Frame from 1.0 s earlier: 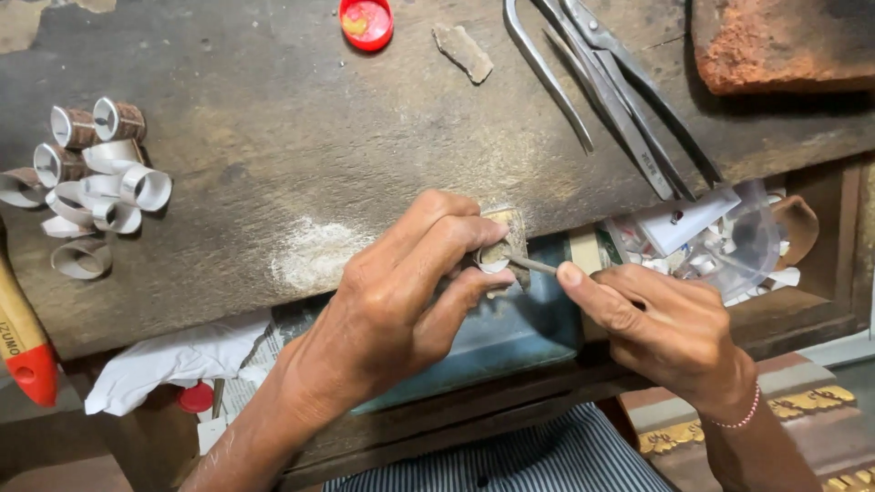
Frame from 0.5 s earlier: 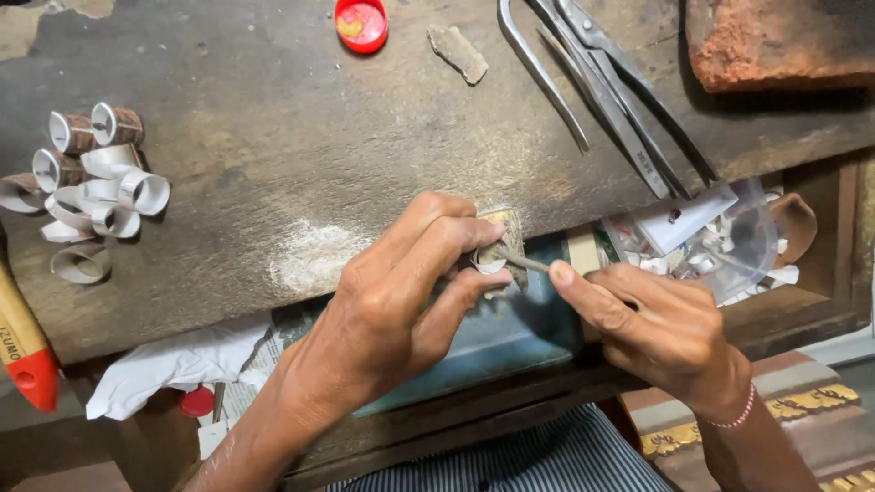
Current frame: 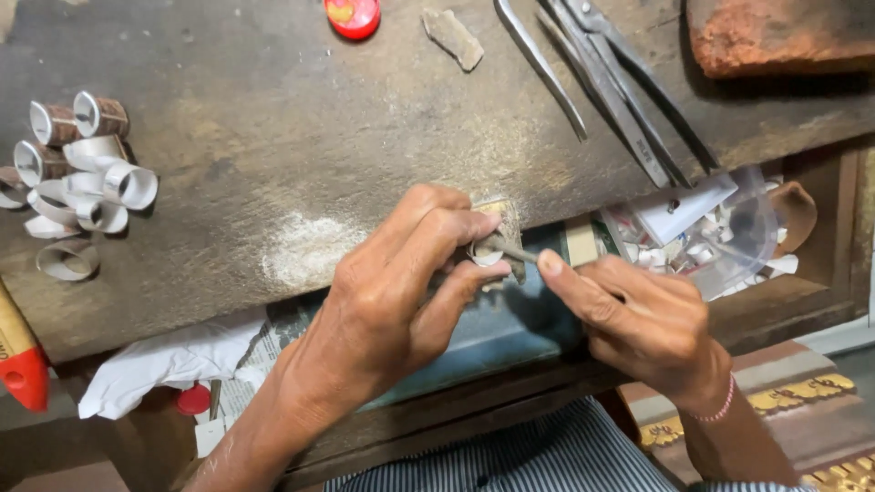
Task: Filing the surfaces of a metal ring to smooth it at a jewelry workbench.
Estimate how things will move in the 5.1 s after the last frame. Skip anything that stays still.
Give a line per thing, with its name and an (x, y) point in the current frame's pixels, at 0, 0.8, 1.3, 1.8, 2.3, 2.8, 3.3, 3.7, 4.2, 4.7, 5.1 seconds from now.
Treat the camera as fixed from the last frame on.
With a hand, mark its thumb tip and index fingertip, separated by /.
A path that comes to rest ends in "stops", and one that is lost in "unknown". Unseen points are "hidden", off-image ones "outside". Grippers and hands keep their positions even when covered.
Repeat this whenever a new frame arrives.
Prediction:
silver metal ring: (485, 250) (488, 254) (489, 253) (489, 254) (491, 254) (490, 255) (495, 255) (490, 262) (455, 307) (466, 313) (473, 299)
thin metal hand file: (521, 254) (520, 255) (519, 251) (517, 249) (519, 251) (518, 250) (524, 248) (647, 221) (500, 277) (483, 302) (499, 285)
left hand: (500, 259)/(488, 226) (503, 264)/(488, 233) (506, 263)/(485, 241) (511, 268)/(483, 243) (512, 266)/(482, 246) (511, 267)/(482, 247) (516, 272)/(488, 249) (514, 285)/(486, 254) (458, 351)/(441, 288) (463, 347)/(462, 300) (450, 336)/(445, 290)
right hand: (598, 279)/(549, 260) (599, 283)/(553, 263) (598, 281)/(551, 260) (593, 280)/(550, 257) (597, 284)/(552, 259) (585, 278)/(552, 258) (601, 280)/(557, 256) (667, 257)/(694, 234) (489, 307)/(495, 279) (485, 310)/(483, 268) (505, 295)/(515, 279)

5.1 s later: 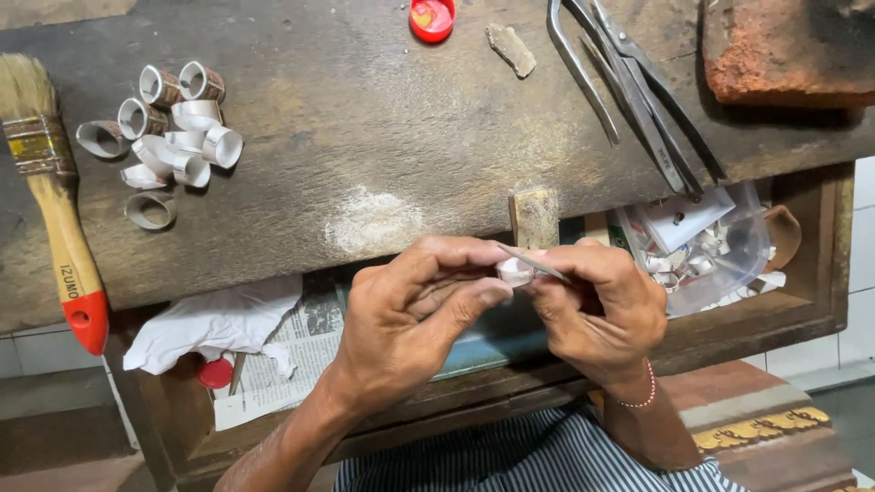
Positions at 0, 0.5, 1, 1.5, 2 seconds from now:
thin metal hand file: (535, 264) (497, 292) (545, 263) (582, 249) (540, 213)
left hand: (499, 297)/(496, 257) (507, 332)/(518, 247) (509, 297)/(508, 244) (512, 291)/(514, 237) (503, 293)/(508, 238)
right hand: (539, 273)/(550, 258) (526, 314)/(522, 270) (601, 285)/(565, 246) (631, 267)/(604, 229) (564, 245)/(572, 212)

